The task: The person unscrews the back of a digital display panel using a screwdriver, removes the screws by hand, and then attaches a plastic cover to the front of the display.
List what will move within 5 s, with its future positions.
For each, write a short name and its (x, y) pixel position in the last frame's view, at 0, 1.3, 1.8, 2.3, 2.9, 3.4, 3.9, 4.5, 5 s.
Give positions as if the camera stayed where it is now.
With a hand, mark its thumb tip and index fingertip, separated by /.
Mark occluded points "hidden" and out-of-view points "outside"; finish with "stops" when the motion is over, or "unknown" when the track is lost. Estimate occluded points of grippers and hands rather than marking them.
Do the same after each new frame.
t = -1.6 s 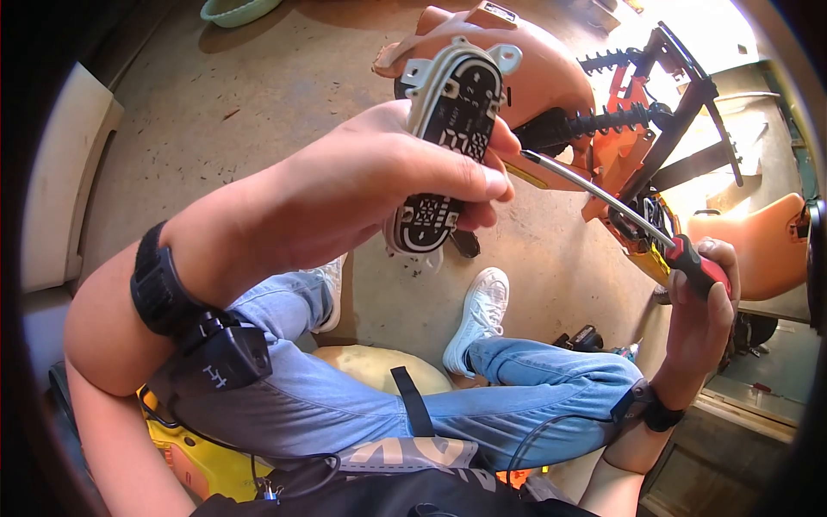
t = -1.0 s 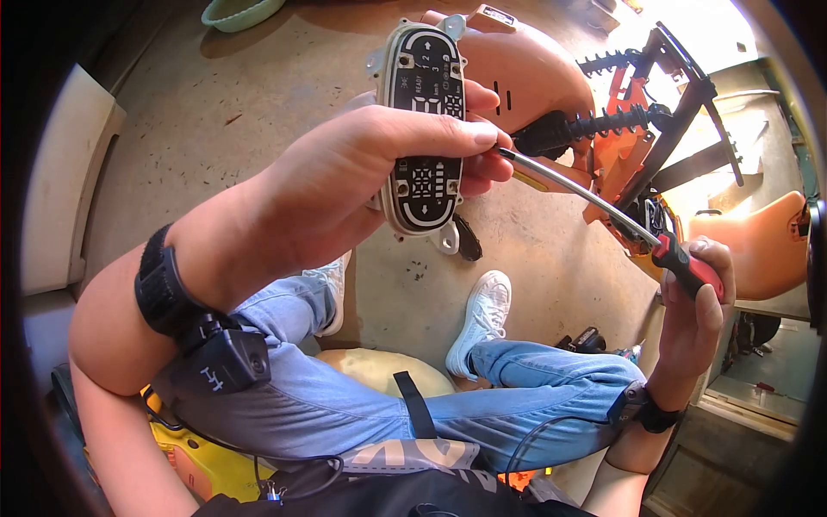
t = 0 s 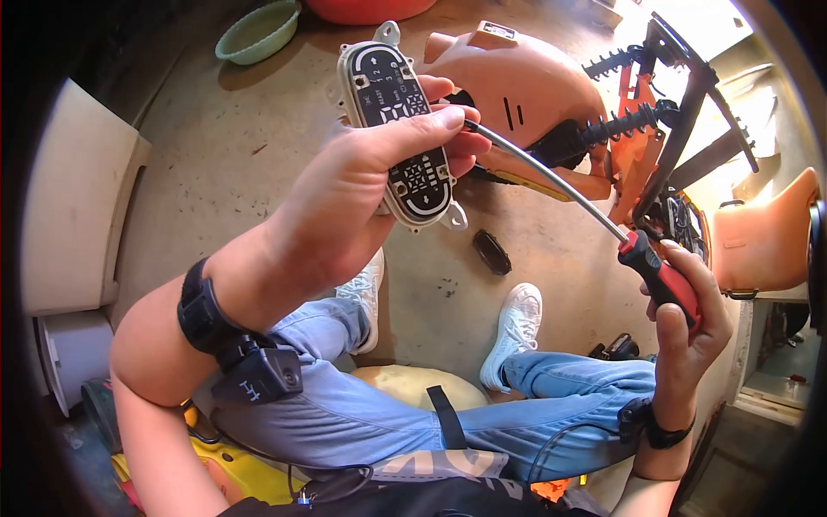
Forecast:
oval digital display panel: (399, 132) (440, 118) (445, 119) (445, 131) (449, 143) (453, 148) hidden hidden hidden
red and black screwdriver: (610, 229) (642, 288) (636, 282) (621, 266) (623, 269) (628, 268) (622, 269) (616, 266) (615, 268)
left hand: (447, 111)/(446, 89) (495, 115)/(491, 74) (506, 134)/(494, 76) (508, 154)/(490, 96) (494, 140)/(488, 106) (498, 152)/(496, 113) unknown
right hand: (670, 310)/(668, 248) (717, 366)/(719, 303) (709, 357)/(711, 301) (690, 372)/(726, 270) (713, 356)/(728, 261) (707, 376)/(723, 258) (702, 367)/(736, 257) (665, 366)/(730, 253) (669, 355)/(735, 247)

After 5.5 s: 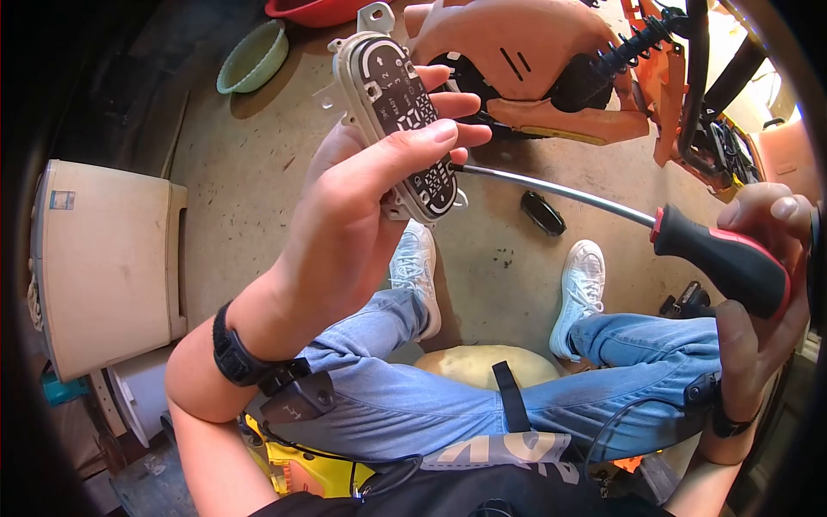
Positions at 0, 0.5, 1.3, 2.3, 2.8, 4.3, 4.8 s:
red and black screwdriver: (642, 220) (639, 216) (646, 214) (634, 211) (628, 209) stops
right hand: (762, 381)/(791, 170) (722, 332)/(781, 161) (718, 333)/(771, 163) (718, 299)/(766, 165) (733, 302)/(747, 164) (749, 292)/(731, 177) (760, 295)/(733, 174)

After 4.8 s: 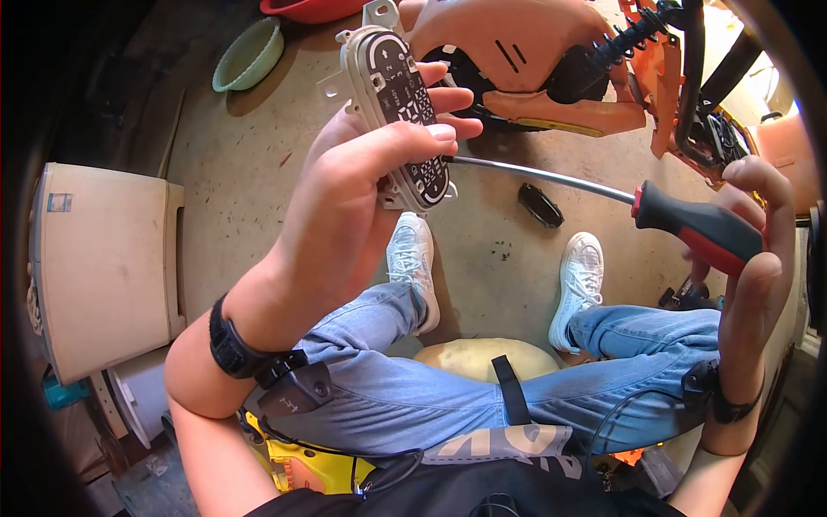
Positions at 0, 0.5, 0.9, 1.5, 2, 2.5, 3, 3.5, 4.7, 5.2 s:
oval digital display panel: (402, 116) (401, 118) (401, 119) (403, 123) (396, 121) (396, 114) (396, 160) (394, 194) (382, 222) (366, 214)
red and black screwdriver: (624, 196) (626, 202) (624, 203) (623, 204) (605, 209) (604, 199) (567, 228) (522, 237) (511, 227) (631, 171)
right hand: (761, 278)/(730, 161) (750, 283)/(727, 170) (741, 277)/(742, 176) (734, 276)/(737, 173) (674, 286)/(679, 207) (681, 256)/(675, 201) (600, 235)/(605, 213) (526, 239)/(529, 228) (523, 229)/(531, 213) (712, 213)/(702, 171)

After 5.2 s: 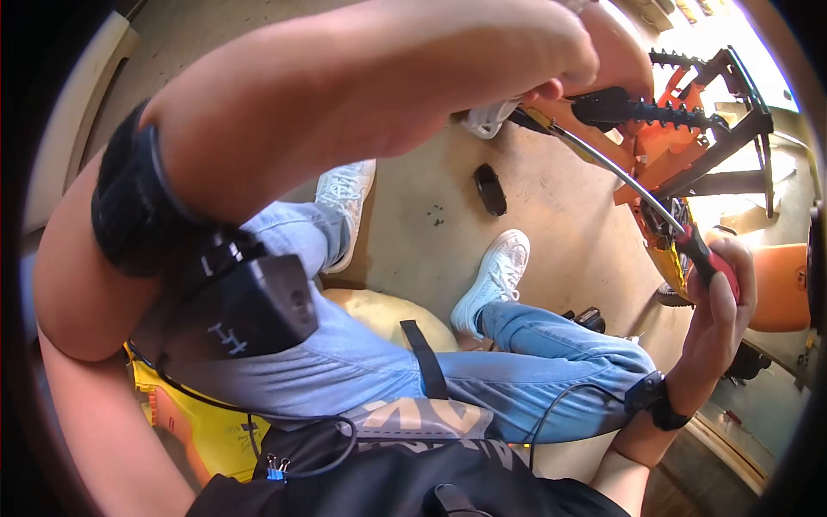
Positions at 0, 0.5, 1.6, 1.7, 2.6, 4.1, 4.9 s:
oval digital display panel: (498, 103) (608, 33) (597, 19) (592, 20) (589, 26) (640, 33) (643, 45)
red and black screwdriver: (662, 212) (706, 215) (699, 214) (705, 214) (703, 212) (733, 228) (722, 231)
left hand: (606, 65)/(602, 89) (693, 55)/(667, 48) (696, 58)/(655, 32) (689, 49)/(650, 33) (681, 45)/(646, 35) (727, 94)/(685, 56) (703, 136)/(687, 77)
right hand: (714, 273)/(709, 242) (756, 288)/(737, 251) (751, 278)/(731, 247) (753, 277)/(733, 247) (753, 280)/(734, 247) (778, 335)/(761, 289) (770, 334)/(751, 287)

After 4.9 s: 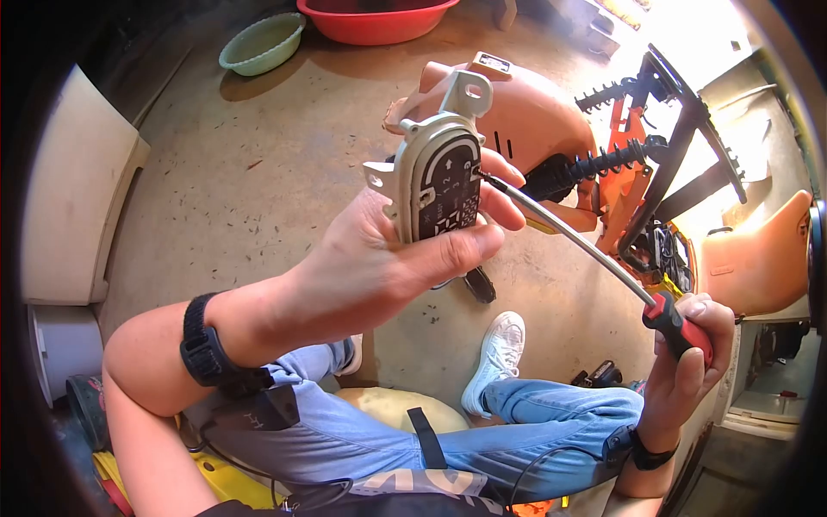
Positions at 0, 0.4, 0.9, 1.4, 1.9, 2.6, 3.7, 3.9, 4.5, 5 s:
oval digital display panel: (442, 191) (451, 189) (441, 186) (442, 189) (432, 193) (440, 198) (442, 201) (439, 199) (440, 202) (447, 210)
left hand: (504, 242)/(510, 178) (500, 249)/(503, 217) (474, 241)/(490, 195) (473, 250)/(489, 198) (478, 250)/(480, 176) (487, 255)/(484, 178) (486, 258)/(488, 183) (485, 257)/(484, 181) (489, 262)/(488, 184) (489, 267)/(491, 194)
right hand: (701, 360)/(689, 312) (695, 357)/(685, 309) (659, 349)/(699, 284) (707, 355)/(701, 263) (704, 354)/(701, 264) (708, 359)/(699, 282) (701, 351)/(687, 277) (696, 360)/(704, 277) (703, 355)/(702, 281) (704, 360)/(698, 289)

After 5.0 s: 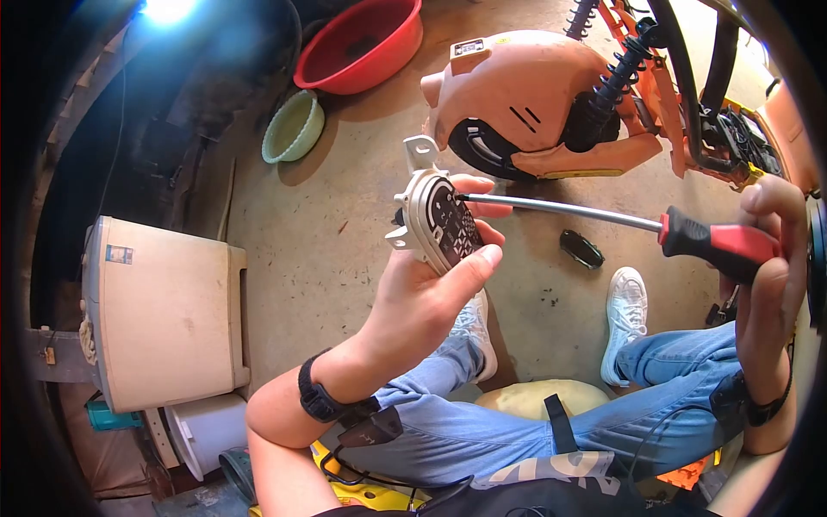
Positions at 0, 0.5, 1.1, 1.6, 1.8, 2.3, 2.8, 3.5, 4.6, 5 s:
red and black screwdriver: (646, 224) (645, 219) (642, 217) (637, 217) (628, 217) (618, 223) (616, 219) (629, 228) (620, 237) (619, 238)
left hand: (501, 257)/(482, 187) (498, 257)/(483, 189) (502, 257)/(488, 189) (503, 255)/(487, 189) (496, 253)/(480, 187) (488, 248)/(471, 183) (488, 249)/(471, 183) (496, 259)/(483, 192) (486, 249)/(474, 187) (485, 250)/(476, 192)
right hand: (771, 281)/(751, 176) (772, 275)/(747, 168) (767, 266)/(739, 162) (767, 256)/(730, 169) (737, 284)/(730, 174) (728, 295)/(714, 181) (714, 288)/(719, 162) (748, 280)/(721, 203) (681, 303)/(675, 227) (690, 281)/(669, 235)

